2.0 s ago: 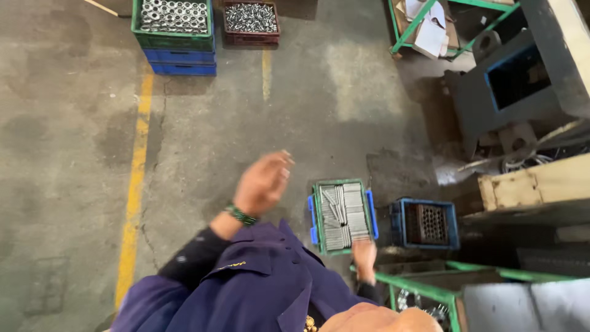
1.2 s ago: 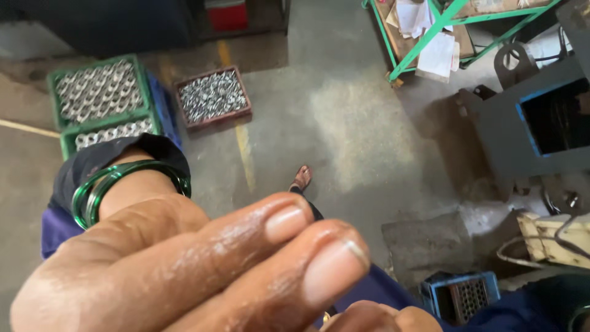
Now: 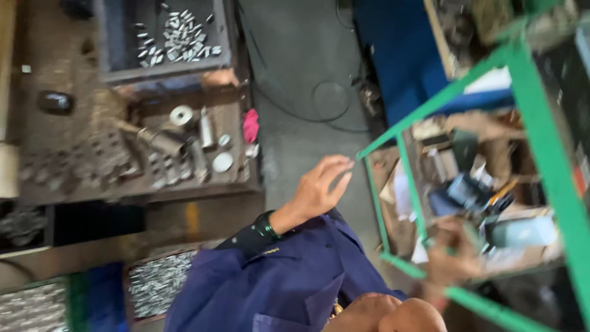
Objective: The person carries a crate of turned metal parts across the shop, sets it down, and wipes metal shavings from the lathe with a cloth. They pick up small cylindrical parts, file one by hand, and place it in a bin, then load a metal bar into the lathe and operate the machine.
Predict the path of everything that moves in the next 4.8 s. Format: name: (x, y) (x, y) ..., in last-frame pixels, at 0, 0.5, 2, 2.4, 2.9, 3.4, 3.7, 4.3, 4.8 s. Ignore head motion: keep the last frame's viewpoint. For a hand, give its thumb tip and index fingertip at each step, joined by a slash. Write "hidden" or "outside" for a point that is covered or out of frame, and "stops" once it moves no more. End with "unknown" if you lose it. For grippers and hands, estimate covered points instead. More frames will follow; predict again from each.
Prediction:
small cylindrical metal part: hidden (356, 28) outside outside hidden hidden hidden hidden hidden
left hand: (343, 174)/(344, 162) (301, 76)/(299, 74) outside outside outside outside outside outside outside
right hand: (442, 218)/(439, 219) (353, 35)/(355, 29) outside outside outside outside outside outside outside

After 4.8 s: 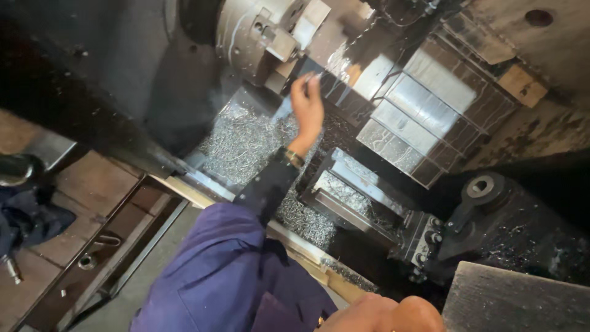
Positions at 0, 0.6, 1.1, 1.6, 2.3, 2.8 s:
small cylindrical metal part: hidden hidden hidden (294, 225) (280, 214) (301, 219)
small cylindrical metal part: (313, 78) (363, 14) (301, 163) (283, 197) (270, 215) (281, 213)
left hand: (315, 78)/(311, 73) (362, 46)/(357, 36) (303, 172)/(301, 159) (280, 204)/(280, 191) (266, 220)/(269, 206) (267, 216)/(275, 208)
right hand: (404, 282)/(421, 292) (397, 292)/(409, 298) outside (290, 227)/(298, 220) (278, 218)/(287, 211) (301, 221)/(311, 214)

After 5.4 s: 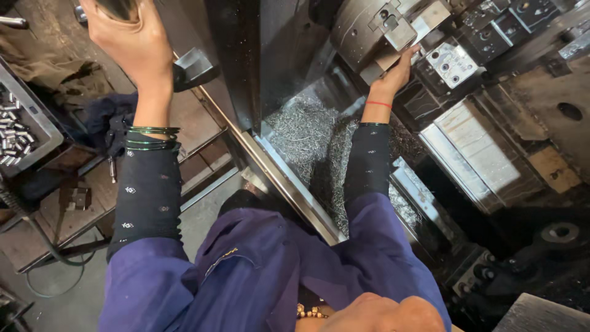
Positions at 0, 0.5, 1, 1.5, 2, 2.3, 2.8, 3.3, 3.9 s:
dark blue cloth: (109, 122) (109, 122) (109, 122) (109, 122) (78, 127) (52, 117) (99, 79) (348, 169) (408, 73)
slim steel rod tool: (112, 168) (112, 168) (112, 168) (112, 168) (112, 168) (98, 153) (100, 139) (118, 146) (118, 146)
left hand: outside outside outside outside/(128, 1) outside outside (224, 3)/outside (201, 18)/outside (164, 15)/outside
right hand: (378, 142)/(383, 145) (380, 146)/(384, 148) (387, 145)/(392, 147) (345, 112)/(350, 112) (186, 156)/(193, 149) (238, 215)/(253, 211) (256, 275)/(259, 282) (355, 144)/(350, 144) (343, 181)/(341, 181)

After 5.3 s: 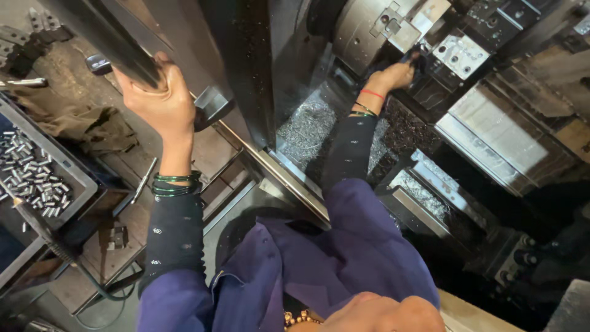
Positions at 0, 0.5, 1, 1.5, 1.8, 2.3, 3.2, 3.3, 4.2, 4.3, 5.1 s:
dark blue cloth: (396, 66) (383, 79) (386, 68) (391, 67) (387, 75) (390, 84) (390, 164) (389, 172) outside outside (287, 233)
black sliding lathe door with window: (198, 51) (198, 51) (198, 51) (198, 51) (198, 51) (198, 51) (198, 51) (198, 51) (307, 126) (324, 142) (393, 175)
left hand: (164, 59)/(139, 48) (159, 62)/(121, 45) (153, 55)/(129, 48) (155, 63)/(133, 54) (158, 65)/(130, 51) (172, 60)/(146, 46) (171, 50)/(149, 45) (175, 53)/(155, 50) (360, 247)/(355, 230) (397, 290)/(398, 264) outside
right hand: (362, 194)/(361, 193) (367, 184)/(368, 183) (374, 182)/(375, 181) (377, 172)/(380, 171) (383, 179)/(386, 177) (387, 180)/(391, 178) (414, 141)/(412, 143) (410, 153)/(409, 154) outside outside (330, 271)/(343, 261)

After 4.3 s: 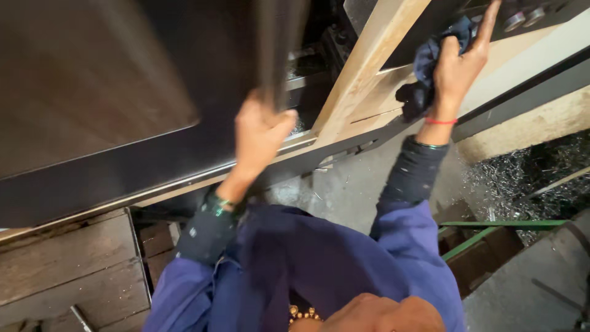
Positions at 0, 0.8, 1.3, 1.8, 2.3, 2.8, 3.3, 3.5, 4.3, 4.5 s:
dark blue cloth: (433, 65) (212, 180) (133, 222) (2, 293) (4, 304) (4, 304) hidden hidden hidden hidden
black sliding lathe door with window: (129, 92) (192, 58) (122, 79) (122, 79) (122, 79) hidden hidden hidden hidden hidden
small cylindrical metal part: hidden hidden hidden outside (131, 305) hidden hidden hidden hidden hidden
left hand: (289, 114)/(273, 103) (373, 118)/(357, 80) (174, 330)/(172, 328) outside (178, 324)/(178, 327) outside outside outside outside outside
right hand: (458, 40)/outside (288, 180)/(285, 165) (107, 230)/(102, 229) (102, 240)/(101, 236) (115, 242)/(117, 236) (135, 321)/(135, 312) outside outside outside outside

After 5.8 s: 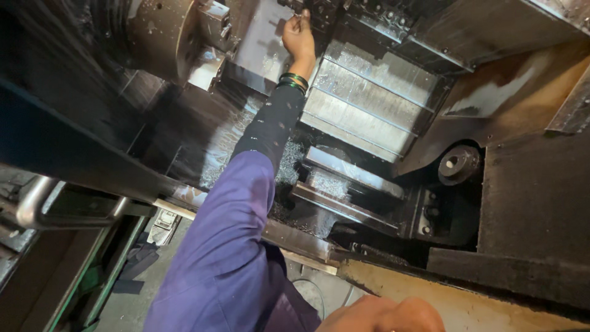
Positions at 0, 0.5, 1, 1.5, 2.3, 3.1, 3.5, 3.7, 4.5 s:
small cylindrical metal part: hidden hidden hidden hidden hidden (239, 181) (228, 159) (225, 130) (239, 43)
small cylindrical metal part: (301, 15) (281, 80) (264, 159) (253, 174) (59, 191) (65, 163) (58, 165) (55, 165) (14, 170)
left hand: (303, 3)/(299, 4) (289, 75)/(281, 77) (269, 161)/(263, 153) (255, 182)/(251, 173) (68, 187)/(57, 177) (71, 169)/(64, 157) (82, 159)/(72, 154) (66, 171)/(50, 161) (26, 167)/(16, 162)
right hand: (396, 296)/(404, 285) (393, 308)/(400, 294) outside outside (309, 256)/(314, 247) (243, 187)/(241, 181) (232, 160)/(228, 155) (232, 128)/(229, 122) (239, 38)/(239, 31)

